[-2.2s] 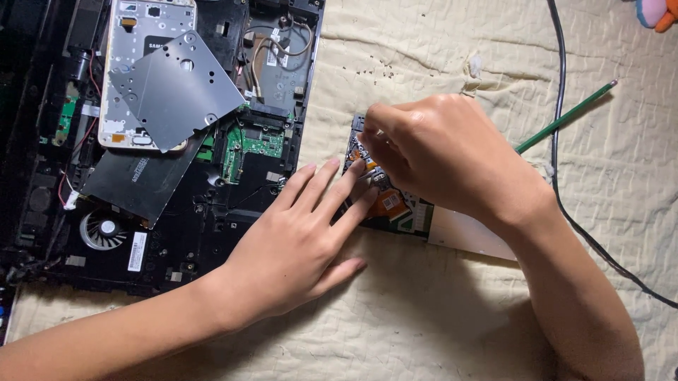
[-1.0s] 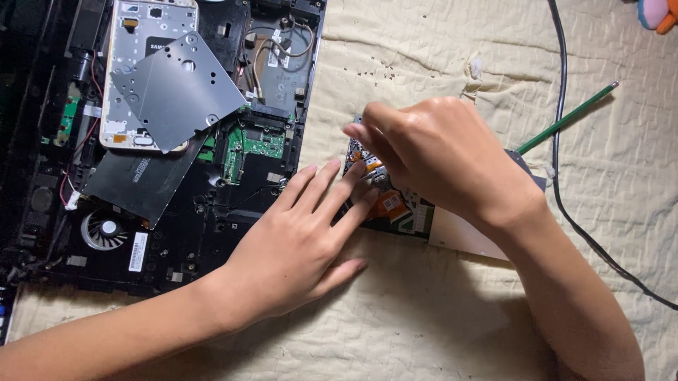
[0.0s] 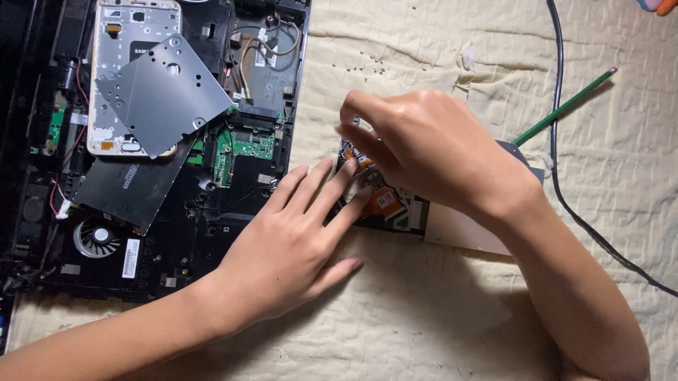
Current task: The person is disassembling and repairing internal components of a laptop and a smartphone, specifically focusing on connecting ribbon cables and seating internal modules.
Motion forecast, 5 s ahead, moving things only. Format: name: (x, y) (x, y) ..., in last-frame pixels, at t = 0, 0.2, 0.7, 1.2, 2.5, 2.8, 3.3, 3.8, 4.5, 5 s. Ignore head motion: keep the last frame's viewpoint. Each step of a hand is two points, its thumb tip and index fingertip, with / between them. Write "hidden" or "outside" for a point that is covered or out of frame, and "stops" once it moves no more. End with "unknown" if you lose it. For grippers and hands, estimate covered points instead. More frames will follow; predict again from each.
right hand: (347, 135)/(355, 127) (361, 144)/(346, 119) (364, 135)/(358, 117) (364, 137)/(361, 125) (350, 139)/(348, 128) (351, 141)/(343, 125) (353, 139)/(351, 129) (361, 141)/(348, 124) (358, 140)/(373, 132) (355, 141)/(372, 135)

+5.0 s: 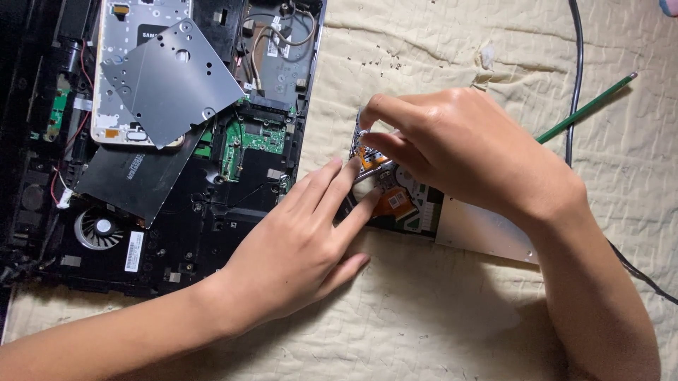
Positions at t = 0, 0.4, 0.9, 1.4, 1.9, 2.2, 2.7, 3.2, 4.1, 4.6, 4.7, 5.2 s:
left hand: (370, 252)/(373, 192) (370, 254)/(373, 190) (370, 251)/(369, 188) (368, 248)/(361, 185) (363, 245)/(367, 180) (360, 244)/(365, 180) (358, 235)/(359, 184) (358, 234)/(342, 187) (336, 220)/(343, 189) (328, 225)/(343, 188) (334, 224)/(345, 182) (347, 219)/(345, 186)
right hand: (370, 139)/(387, 133) (363, 137)/(383, 133) (364, 135)/(379, 121) (371, 136)/(374, 130) (353, 147)/(368, 141) (358, 148)/(363, 146) (352, 149)/(357, 134) (366, 155)/(360, 144) (347, 173)/(370, 179) (343, 172)/(362, 171) (350, 171)/(359, 170) (362, 178)/(367, 162)

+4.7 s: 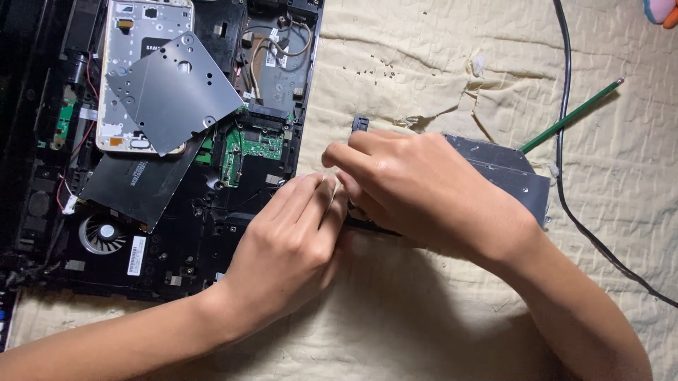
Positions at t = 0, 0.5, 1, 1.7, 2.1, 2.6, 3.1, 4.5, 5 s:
left hand: (329, 226)/(340, 184) (342, 221)/(340, 188) (337, 228)/(342, 181) (340, 225)/(340, 181) (331, 226)/(338, 184) (334, 227)/(338, 188) (340, 228)/(340, 189) (350, 230)/(341, 167) (356, 234)/(339, 175)
right hand: (344, 175)/(353, 173) (356, 181)/(360, 165) (344, 173)/(363, 171) (342, 175)/(361, 174) (341, 173)/(363, 173) (348, 175)/(360, 177) (355, 171)/(352, 159) (372, 161)/(386, 151) (371, 161)/(375, 144)

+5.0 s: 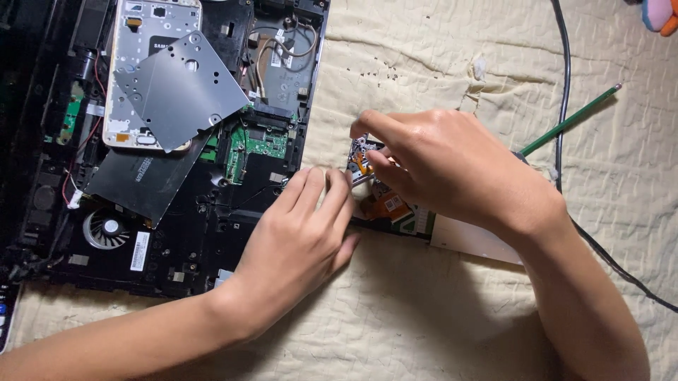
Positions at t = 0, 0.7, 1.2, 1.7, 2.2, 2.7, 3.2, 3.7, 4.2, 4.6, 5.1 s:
left hand: (357, 233)/(342, 174) (357, 230)/(351, 171) (358, 232)/(351, 172) (357, 230)/(352, 174) (360, 231)/(363, 174) (359, 230)/(365, 174) (360, 231)/(363, 173) (357, 231)/(363, 169) (358, 233)/(362, 163) stops
right hand: (373, 161)/(378, 144) (376, 159)/(370, 142) (381, 143)/(392, 137) (383, 147)/(384, 135) (378, 140)/(407, 152) (378, 143)/(401, 148) (376, 143)/(393, 146) (378, 151)/(387, 137) (386, 159)/(409, 171) (385, 163)/(408, 175) (392, 161)/(387, 156)

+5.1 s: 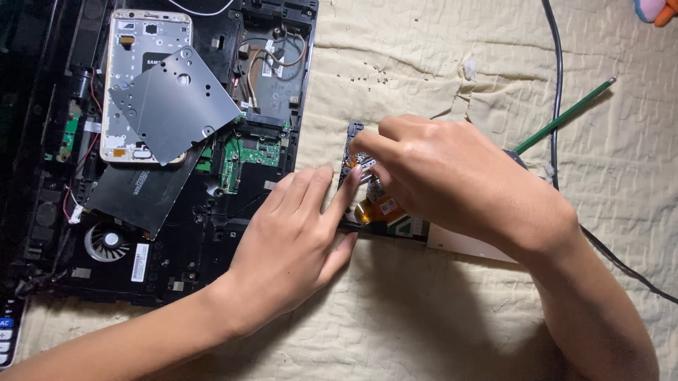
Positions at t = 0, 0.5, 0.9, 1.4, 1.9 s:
right hand: (384, 167)/(379, 161) (378, 162)/(391, 162) (368, 166)/(389, 165) (382, 166)/(387, 164) (379, 167)/(375, 160)

